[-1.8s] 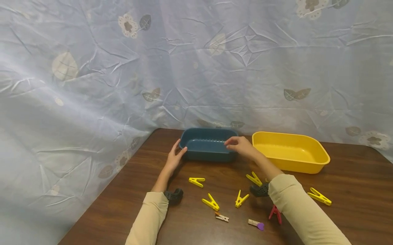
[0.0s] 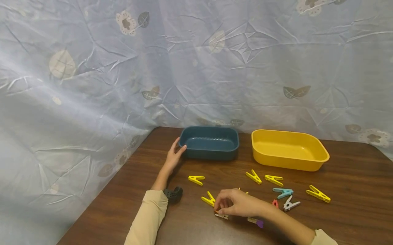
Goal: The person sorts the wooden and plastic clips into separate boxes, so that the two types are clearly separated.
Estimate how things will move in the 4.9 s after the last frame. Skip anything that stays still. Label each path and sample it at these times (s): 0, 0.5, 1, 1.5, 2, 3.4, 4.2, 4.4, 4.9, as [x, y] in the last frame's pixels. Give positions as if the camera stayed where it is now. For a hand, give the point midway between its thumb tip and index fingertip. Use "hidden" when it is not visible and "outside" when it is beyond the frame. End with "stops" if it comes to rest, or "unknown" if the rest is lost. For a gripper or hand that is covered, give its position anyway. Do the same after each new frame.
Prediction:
wooden clip with orange decoration: [222, 215] [219, 216] [220, 216] [222, 217] [222, 217] [220, 183] [220, 158] [220, 153] [222, 144]
right hand: [216, 211] [216, 217] [217, 217] [220, 217] [222, 218] [220, 183] [220, 158] [220, 154] [222, 145]

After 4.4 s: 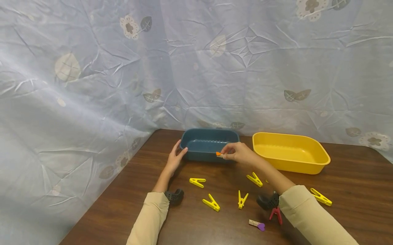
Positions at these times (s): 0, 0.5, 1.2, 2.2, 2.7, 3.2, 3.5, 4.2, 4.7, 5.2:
wooden clip with orange decoration: [221, 155] [223, 146] [224, 145] hidden hidden hidden hidden hidden hidden hidden
right hand: [221, 156] [223, 148] [225, 147] [225, 146] [225, 145] [232, 146] [236, 157] [245, 196] [248, 214] [250, 222]

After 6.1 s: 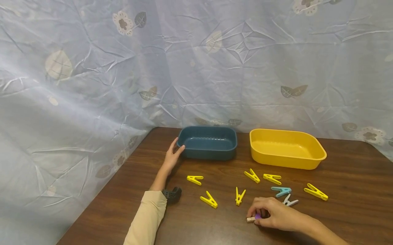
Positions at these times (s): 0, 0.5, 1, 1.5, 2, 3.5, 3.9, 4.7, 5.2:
wooden clip with purple heart: [254, 218] [253, 213] [250, 202] [244, 189] [239, 178] [227, 149] [225, 145] [221, 144] [221, 144]
right hand: [249, 219] [250, 214] [247, 202] [242, 190] [235, 178] [224, 149] [223, 145] [220, 145] [220, 145]

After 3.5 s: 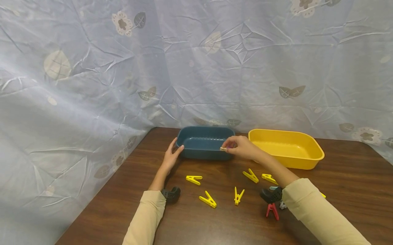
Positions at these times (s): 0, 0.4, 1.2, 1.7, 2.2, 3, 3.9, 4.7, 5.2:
left hand: [180, 142] [179, 142] [179, 142] [179, 142] [180, 142] [178, 142] [193, 168] [192, 177] [192, 175]
right hand: [223, 149] [222, 145] [219, 145] [218, 145] [219, 144] [270, 141] [316, 153] stops

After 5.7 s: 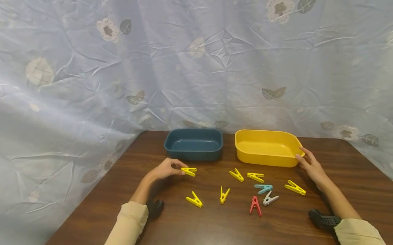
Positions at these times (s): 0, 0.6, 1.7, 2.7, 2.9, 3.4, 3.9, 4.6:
yellow plastic clip: [189, 171] [211, 149] [245, 144] [248, 146] [248, 148] hidden hidden hidden
left hand: [186, 170] [208, 149] [243, 143] [245, 146] [245, 145] [245, 147] [239, 152] [233, 173]

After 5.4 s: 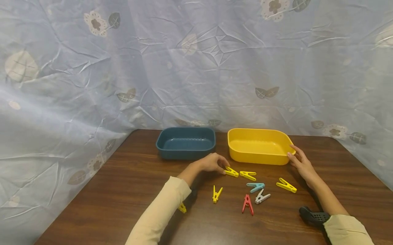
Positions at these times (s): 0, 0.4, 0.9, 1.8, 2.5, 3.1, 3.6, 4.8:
yellow plastic clip: [231, 171] [232, 169] [233, 162] [242, 146] [242, 144] [241, 144] hidden hidden
left hand: [226, 170] [226, 166] [228, 161] [239, 146] [238, 144] [237, 145] [238, 143] [225, 150]

